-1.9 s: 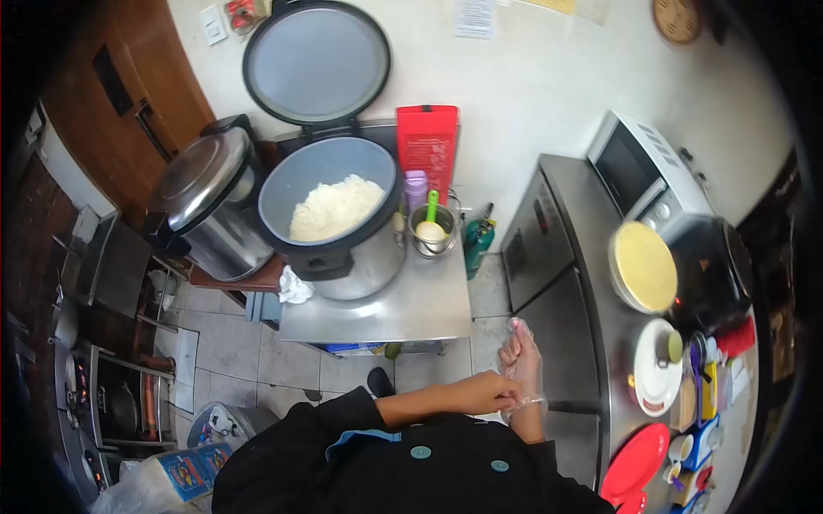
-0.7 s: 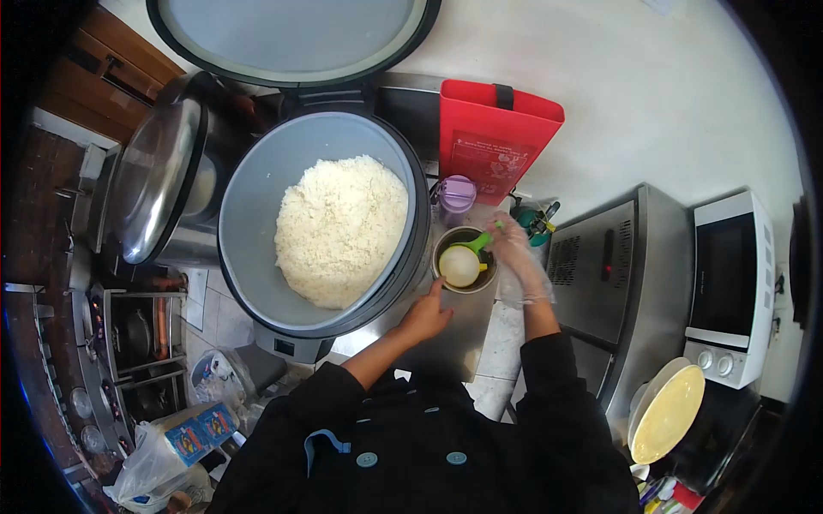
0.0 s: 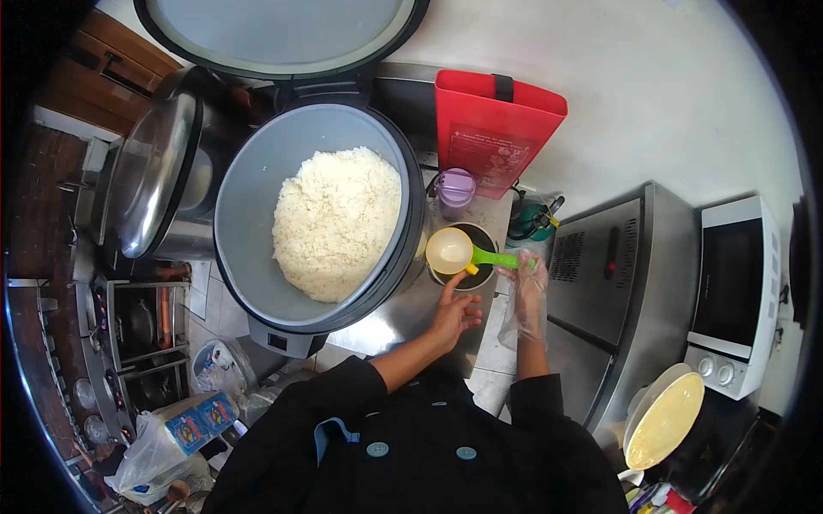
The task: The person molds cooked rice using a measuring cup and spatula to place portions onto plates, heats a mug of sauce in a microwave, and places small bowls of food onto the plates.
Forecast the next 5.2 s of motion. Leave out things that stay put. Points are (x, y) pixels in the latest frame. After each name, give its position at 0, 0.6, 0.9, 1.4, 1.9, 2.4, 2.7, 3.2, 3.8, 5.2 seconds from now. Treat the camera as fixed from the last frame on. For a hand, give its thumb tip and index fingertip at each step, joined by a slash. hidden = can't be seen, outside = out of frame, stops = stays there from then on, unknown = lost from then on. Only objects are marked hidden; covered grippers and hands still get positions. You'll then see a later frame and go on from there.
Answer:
green plastic rice spatula: (491, 258) (488, 278) (481, 275) (502, 302) (342, 251) (363, 157) (325, 211) (340, 217) (374, 247) (263, 221)
yellow measuring cup: (450, 251) (445, 265) (454, 259) (461, 290) (227, 216) (192, 219) (189, 161) (284, 175) (330, 242) (240, 201)
left hand: (471, 295)/(462, 274) (487, 295)/(479, 272) (453, 284)/(458, 283) (440, 329)/(438, 317) (229, 264)/(224, 252) (171, 261)/(170, 254) (173, 202)/(171, 192) (279, 198)/(277, 186) (337, 231)/(328, 228) (210, 222)/(216, 231)
right hand: (525, 253)/(521, 252) (519, 296)/(520, 291) (495, 320)/(496, 307) (512, 355)/(522, 340) (346, 314)/(362, 274) (360, 180)/(361, 170) (333, 207)/(331, 195) (355, 213)/(351, 211) (370, 267)/(374, 266) (248, 252)/(263, 237)

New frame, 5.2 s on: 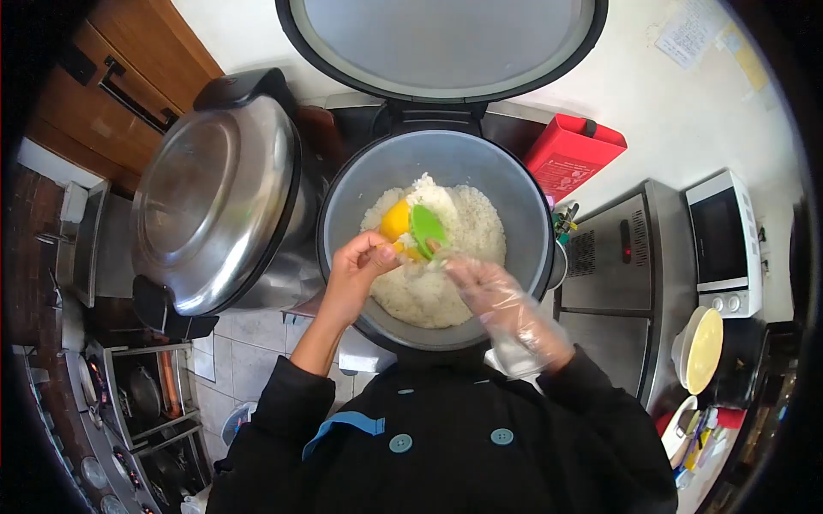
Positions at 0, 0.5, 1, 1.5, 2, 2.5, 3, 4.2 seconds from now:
green plastic rice spatula: (435, 244) (453, 252) (452, 252) (458, 242) (456, 243) (463, 234) (474, 279) outside
yellow measuring cup: (401, 224) (406, 220) (415, 223) (414, 229) (423, 226) (426, 238) (414, 211) outside
left hand: (391, 246)/(394, 257) (409, 259)/(402, 264) (411, 259)/(405, 270) (406, 261)/(398, 266) (399, 239)/(402, 252) (390, 233)/(393, 251) (421, 264)/(412, 265) outside
right hand: (447, 275)/(438, 261) (461, 268)/(447, 268) (454, 283)/(447, 249) (472, 253)/(467, 269) (466, 269)/(459, 237) (481, 255)/(461, 239) (481, 268)/(467, 287) outside

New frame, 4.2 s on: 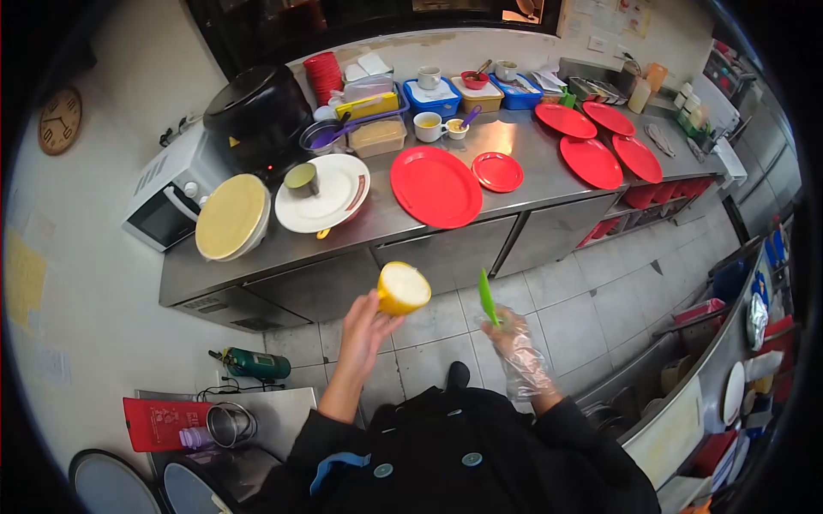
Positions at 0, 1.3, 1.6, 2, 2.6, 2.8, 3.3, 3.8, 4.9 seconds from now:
green plastic rice spatula: (489, 303) (488, 216) (528, 232) (289, 344) outside outside (251, 476) hidden outside
yellow measuring cup: (403, 288) (400, 135) (315, 282) (290, 477) outside outside (239, 507) (217, 512) outside
large red oval plate: (436, 186) (444, 192) (463, 224) (254, 418) outside stops
left hand: (371, 294)/(384, 295) (412, 161)/(398, 154) (341, 298)/(324, 301) (287, 469)/(288, 466) outside outside (242, 507)/(236, 503) (216, 509)/outside outside
right hand: (481, 324)/(490, 309) (475, 213)/(472, 217) (507, 234)/(502, 235) (295, 374)/(289, 360) unknown

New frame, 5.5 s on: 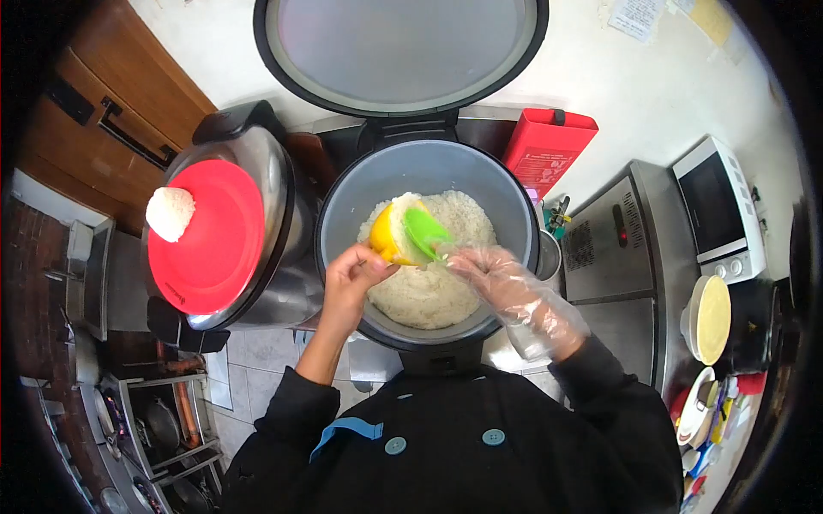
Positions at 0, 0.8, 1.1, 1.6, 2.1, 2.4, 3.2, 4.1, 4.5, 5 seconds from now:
green plastic rice spatula: (440, 245) (515, 194) (485, 240) (456, 201) (455, 268) (462, 264) (472, 197) (484, 233) (442, 253) (483, 235)
yellow measuring cup: (399, 233) (296, 203) (192, 184) (136, 175) (422, 218) (420, 253) (404, 210) (403, 222) (407, 237) (141, 243)
left hand: (382, 257)/(382, 267) (235, 227)/(252, 231) (202, 216)/(192, 204) (167, 201)/(148, 209) (424, 231)/(416, 221) (428, 261)/(421, 249) (376, 202)/(387, 208) (390, 247)/(388, 254) (411, 267)/(406, 272) (155, 290)/(136, 280)
right hand: (448, 263)/(440, 260) (528, 219)/(514, 200) (495, 261)/(488, 241) (476, 208)/(466, 187) (452, 255)/(451, 254) (465, 273)/(461, 270) (495, 222)/(494, 198) (484, 223)/(481, 246) (457, 258)/(445, 267) (494, 250)/(483, 239)

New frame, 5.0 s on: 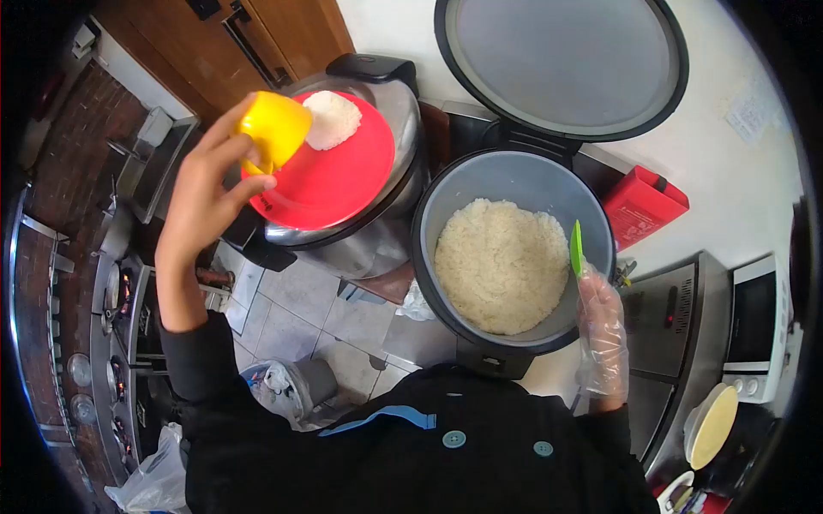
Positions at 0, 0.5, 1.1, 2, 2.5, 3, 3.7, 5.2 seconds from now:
green plastic rice spatula: (579, 260) (544, 248) (522, 244) (536, 239) (552, 234) (543, 238) (578, 231) (461, 173)
yellow measuring cup: (274, 128) (300, 82) (515, 223) (515, 251) (527, 210) (534, 220) (519, 206) (352, 128)
left hand: (267, 180)/(250, 161) (280, 132)/(271, 131) (515, 237)/(506, 223) (530, 237)/(513, 245) (489, 203)/(493, 219) (526, 248)/(519, 249) (476, 198)/(489, 210) (348, 167)/(334, 150)
right hand: (585, 276)/(575, 264) (560, 269)/(559, 253) (533, 254)/(529, 253) (510, 270)/(507, 270) (567, 260)/(561, 233) (547, 260)/(535, 249) (590, 258)/(575, 254) (476, 193)/(480, 156)

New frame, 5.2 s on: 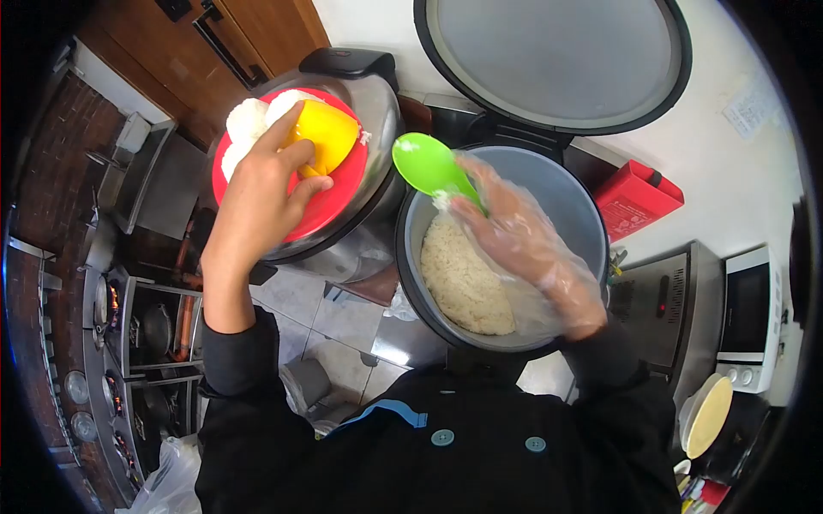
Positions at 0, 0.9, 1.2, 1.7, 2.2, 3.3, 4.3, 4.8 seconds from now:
green plastic rice spatula: (446, 180) (410, 146) (377, 137) (426, 128) (415, 132) (485, 240) (482, 309) (536, 227)
yellow measuring cup: (323, 136) (246, 120) (223, 133) (210, 154) (218, 149) (469, 205) (468, 288) (490, 223)
left hand: (320, 181)/(304, 162) (262, 175)/(243, 157) (250, 173)/(228, 178) (230, 184)/(227, 186) (227, 181)/(231, 182) (479, 225)/(468, 214) (491, 278)/(472, 270) (474, 208)/(480, 219)
right hand: (463, 203)/(467, 159) (441, 175)/(443, 131) (426, 178)/(416, 110) (465, 141)/(433, 113) (430, 147)/(397, 125) (496, 242)/(495, 246) (488, 308)/(488, 305) (560, 258)/(561, 249)

